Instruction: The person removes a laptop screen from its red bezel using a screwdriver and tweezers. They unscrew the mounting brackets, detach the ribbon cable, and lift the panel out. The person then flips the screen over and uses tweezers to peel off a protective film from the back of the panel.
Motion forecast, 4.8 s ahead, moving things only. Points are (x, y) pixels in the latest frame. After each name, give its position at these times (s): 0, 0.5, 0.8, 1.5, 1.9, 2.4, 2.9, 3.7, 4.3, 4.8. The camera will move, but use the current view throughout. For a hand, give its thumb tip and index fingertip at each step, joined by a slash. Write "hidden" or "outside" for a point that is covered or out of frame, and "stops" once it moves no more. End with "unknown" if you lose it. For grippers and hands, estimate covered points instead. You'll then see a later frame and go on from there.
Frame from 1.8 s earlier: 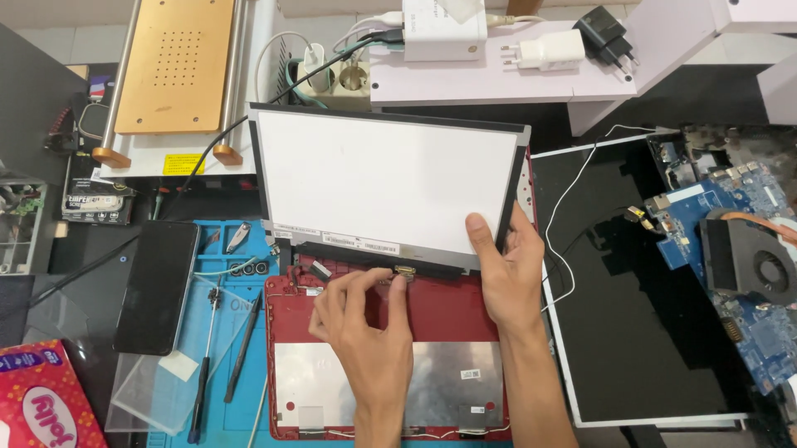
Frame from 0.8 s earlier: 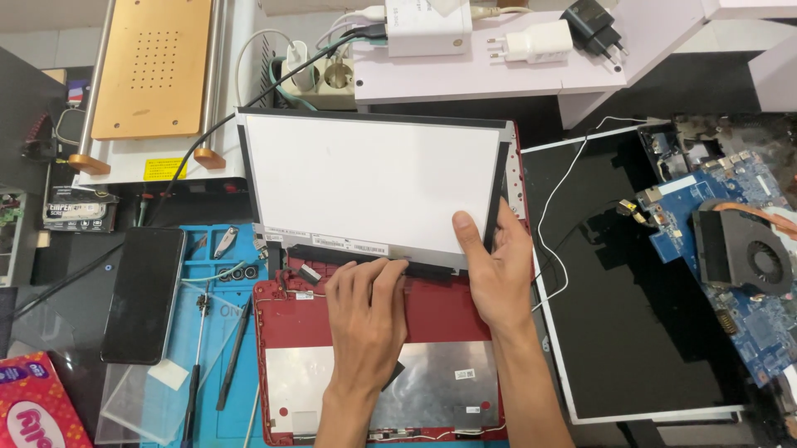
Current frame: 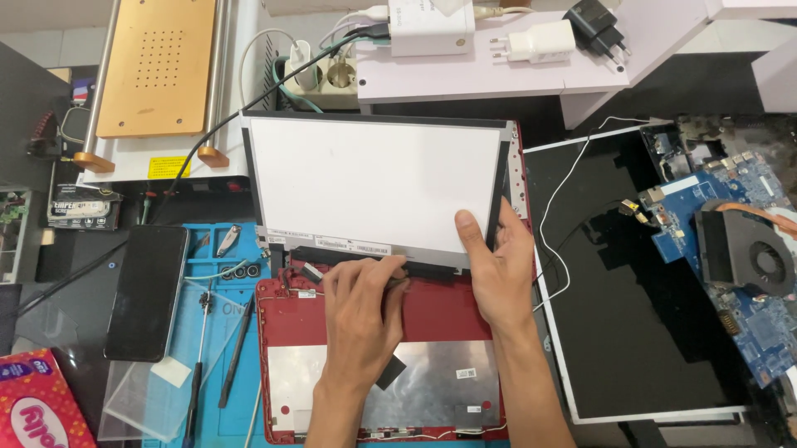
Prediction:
black plastic spudger: (237, 351) (237, 351) (237, 351) (237, 351) (237, 351) (237, 351) (237, 351) (278, 348) (310, 322) (332, 300)
left hand: (401, 283)/(399, 257) (401, 280)/(399, 252) (398, 280)/(394, 256) (380, 304)/(379, 285) (375, 309)/(378, 285) (281, 329)/(272, 309) (218, 356)/(199, 342) (263, 344)/(273, 329) (333, 304)/(335, 285) (336, 294)/(354, 286)
right hand: (461, 212)/(456, 193) (460, 212)/(455, 195) (458, 211)/(456, 190) (453, 215)/(454, 193) (451, 216)/(453, 194) (446, 219)/(450, 193) (448, 220)/(450, 198) (452, 219)/(457, 191) (457, 216)/(458, 192) (458, 215)/(459, 189)

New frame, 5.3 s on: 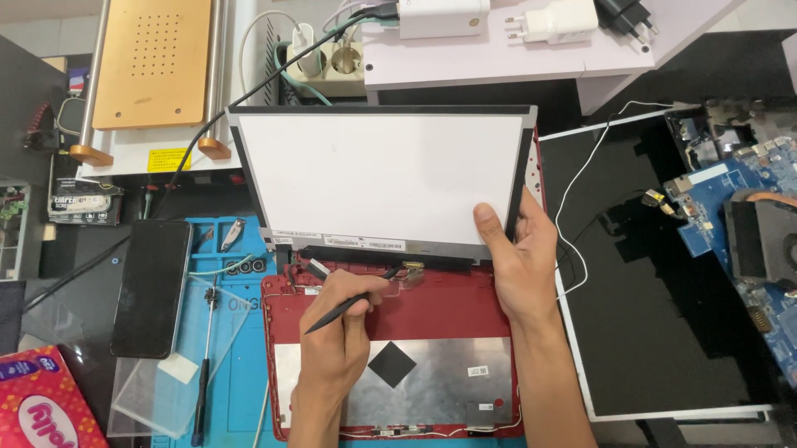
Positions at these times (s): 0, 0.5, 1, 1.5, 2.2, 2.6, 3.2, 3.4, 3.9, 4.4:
black plastic spudger: (354, 300) (351, 261) (358, 248) (351, 289) (357, 253) (360, 275) (398, 259) (410, 239) (386, 325) (408, 346)
left hand: (367, 288)/(379, 280) (363, 252)/(381, 261) (369, 238)/(386, 250) (364, 276)/(378, 268) (367, 243)/(383, 253) (370, 263)/(390, 264) (415, 258)/(413, 260) (423, 246)/(408, 253) (405, 308)/(402, 290) (424, 332)/(420, 305)

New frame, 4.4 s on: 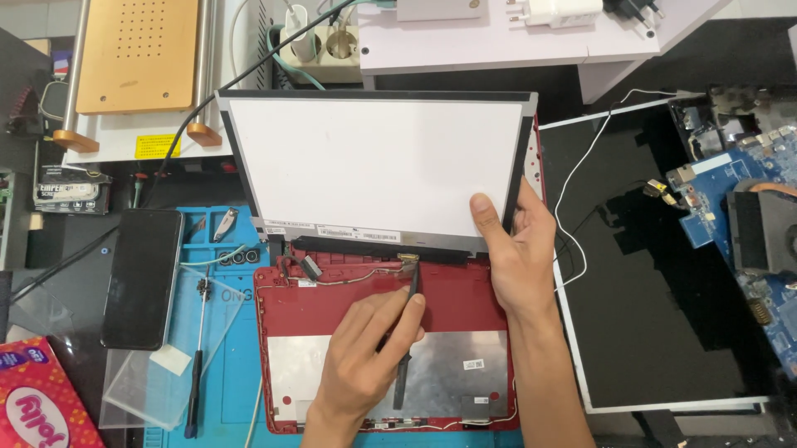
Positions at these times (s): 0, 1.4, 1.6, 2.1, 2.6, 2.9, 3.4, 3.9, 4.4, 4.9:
white-backed laptop screen panel: (376, 169) (377, 170) (377, 171) (376, 171) (375, 171) (378, 170) (388, 176) (386, 190) (384, 184) (379, 185)
black plastic spudger: (406, 339) (440, 340) (440, 340) (440, 339) (448, 332) (446, 332) (447, 335) (426, 333) (332, 346) (338, 334)
left hand: (423, 324)/(418, 296) (424, 326)/(438, 311) (425, 325)/(438, 311) (428, 325)/(437, 310) (423, 319)/(438, 310) (422, 317)/(439, 303) (426, 321)/(441, 297) (422, 322)/(438, 293) (357, 321)/(352, 298) (359, 308)/(367, 299)

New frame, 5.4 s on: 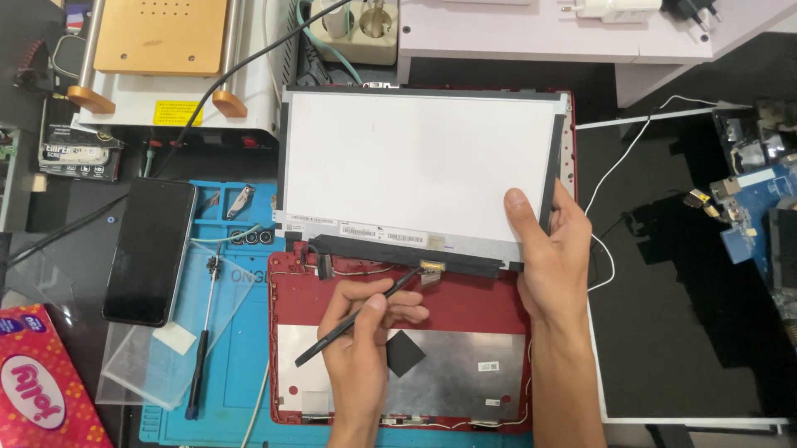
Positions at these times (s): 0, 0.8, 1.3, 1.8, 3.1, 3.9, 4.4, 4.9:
black plastic spudger: (356, 316) (354, 309) (342, 320) (356, 315) (358, 320) (381, 315) (385, 278) (428, 340)
left hand: (376, 296)/(387, 288) (370, 291)/(385, 284) (371, 296)/(385, 291) (378, 292)/(392, 288) (393, 300)/(393, 283) (419, 287)/(420, 269) (420, 273)/(421, 255) (437, 303)/(443, 277)

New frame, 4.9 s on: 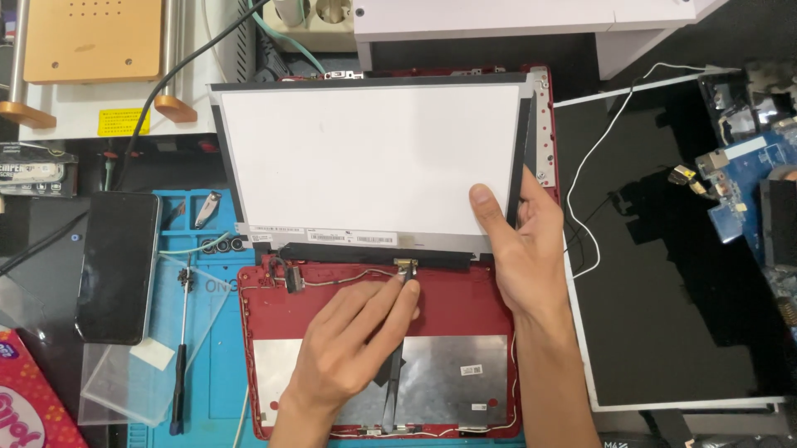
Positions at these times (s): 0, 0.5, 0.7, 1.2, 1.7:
black plastic spudger: (397, 348) (404, 346) (402, 345) (347, 306) (337, 254)
left hand: (407, 307)/(409, 281) (411, 301)/(411, 283) (409, 300)/(410, 282) (389, 288)/(391, 265) (380, 258)/(387, 249)

